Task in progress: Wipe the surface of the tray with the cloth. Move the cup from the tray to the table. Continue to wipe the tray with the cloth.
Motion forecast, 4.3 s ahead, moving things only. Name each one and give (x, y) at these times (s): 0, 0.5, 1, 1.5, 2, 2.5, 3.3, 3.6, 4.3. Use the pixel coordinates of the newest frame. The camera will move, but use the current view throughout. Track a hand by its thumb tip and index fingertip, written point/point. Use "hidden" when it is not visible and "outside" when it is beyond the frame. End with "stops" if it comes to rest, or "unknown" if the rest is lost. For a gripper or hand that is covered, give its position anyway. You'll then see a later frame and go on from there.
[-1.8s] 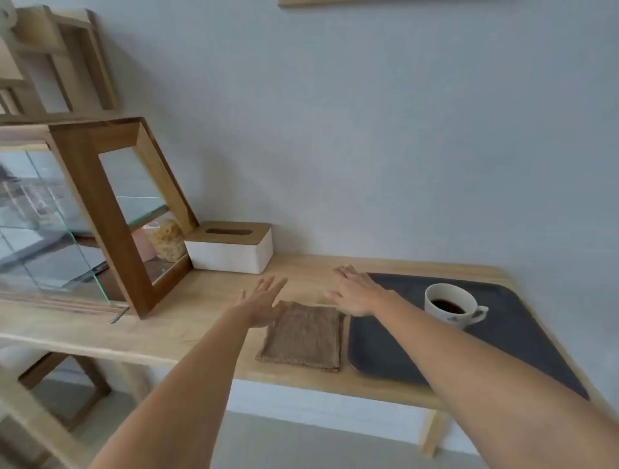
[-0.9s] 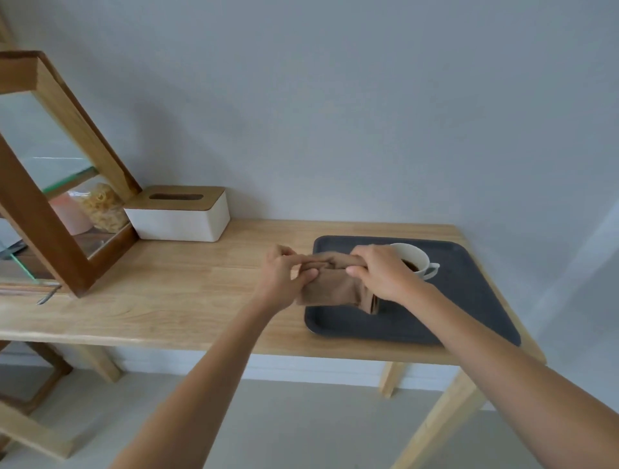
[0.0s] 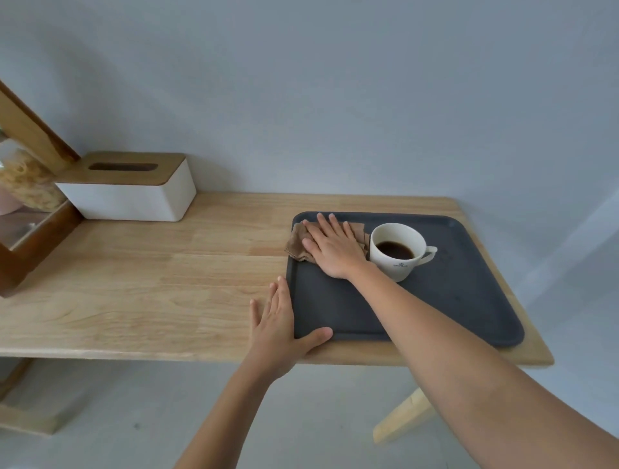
brown cloth: (324, 241) (325, 239) (326, 236) (331, 283) (416, 304) (433, 307) (433, 307) (433, 307) (440, 303)
white coffee cup: (397, 251) (397, 251) (397, 251) (397, 251) (397, 251) (397, 251) (346, 223) (325, 219) (324, 220)
left hand: (328, 322)/(278, 273) (329, 322)/(281, 272) (330, 323)/(282, 273) (330, 328)/(282, 276) (329, 325)/(284, 277) (357, 280)/(325, 241) (344, 241)/(327, 217) (322, 234)/(308, 213) (341, 288)/(294, 252)
right hand: (307, 239)/(307, 220) (300, 240)/(307, 217) (305, 233)/(315, 212) (324, 289)/(310, 259) (427, 312)/(393, 298) (444, 277)/(447, 248) (357, 238)/(363, 210) (336, 236)/(341, 209) (432, 316)/(414, 286)

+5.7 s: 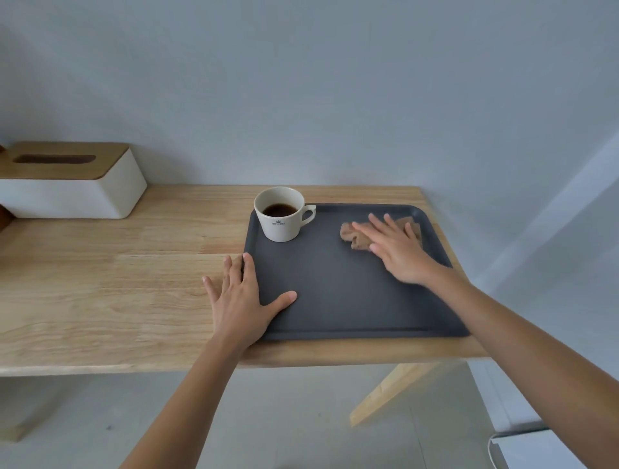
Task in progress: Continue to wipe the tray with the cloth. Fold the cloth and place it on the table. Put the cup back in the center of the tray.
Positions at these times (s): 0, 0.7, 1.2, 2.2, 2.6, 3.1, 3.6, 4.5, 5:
brown cloth: (379, 233) (379, 264) (386, 221) (397, 284) (400, 292) (405, 279) (317, 245) (172, 292) (181, 291)
left hand: (294, 289)/(243, 250) (293, 286)/(244, 250) (293, 289)/(245, 250) (291, 285)/(247, 252) (297, 284)/(263, 247) (413, 299)/(399, 276) (282, 227)/(273, 235) (146, 320)/(163, 264) (247, 238)/(235, 201)
right hand: (376, 241)/(358, 220) (378, 272)/(355, 253) (377, 226)/(365, 200) (399, 293)/(374, 267) (398, 283)/(391, 262) (404, 276)/(396, 241) (351, 221)/(342, 212) (185, 306)/(212, 253) (295, 237)/(328, 197)

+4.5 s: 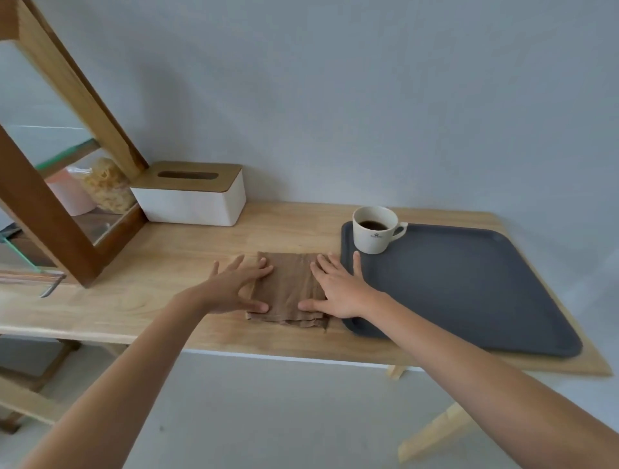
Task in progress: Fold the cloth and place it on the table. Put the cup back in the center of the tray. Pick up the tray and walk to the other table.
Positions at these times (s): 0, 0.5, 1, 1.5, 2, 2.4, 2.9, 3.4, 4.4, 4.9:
white coffee cup: (374, 229) (374, 229) (394, 238) (451, 257) (443, 259) (443, 259) (559, 283) outside hidden outside
dark gray tray: (450, 284) (450, 284) (450, 284) (450, 284) (442, 283) (438, 288) (538, 315) outside outside outside
left hand: (271, 309)/(273, 266) (349, 247)/(335, 215) (390, 254)/(376, 227) (449, 275)/(428, 244) (376, 260)/(359, 246) (348, 266)/(345, 254) (439, 256)/(438, 249) outside outside outside
right hand: (298, 302)/(314, 259) (390, 249)/(418, 216) (408, 254)/(409, 233) (469, 274)/(469, 253) (518, 280)/(511, 261) (544, 287)/(535, 276) outside outside unknown

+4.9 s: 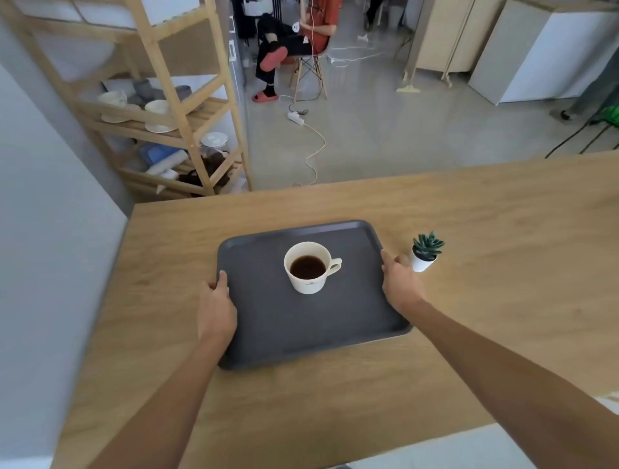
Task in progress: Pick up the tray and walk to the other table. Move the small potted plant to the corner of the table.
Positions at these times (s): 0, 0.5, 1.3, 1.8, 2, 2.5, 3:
small succulent in white pot: (424, 252) (424, 252) (424, 252) (401, 209) (337, 180) (170, 200) (146, 207)
left hand: (223, 291)/(220, 272) (229, 287)/(225, 270) (414, 259)/(408, 251) (389, 214)/(397, 211) (325, 185)/(338, 183) (151, 200)/(169, 204) (123, 205)/(140, 208)
right hand: (388, 269)/(384, 251) (386, 267)/(385, 253) (446, 258)/(436, 254) (420, 213)/(406, 209) (357, 180)/(346, 181) (182, 197)/(178, 199) (153, 207)/(154, 205)

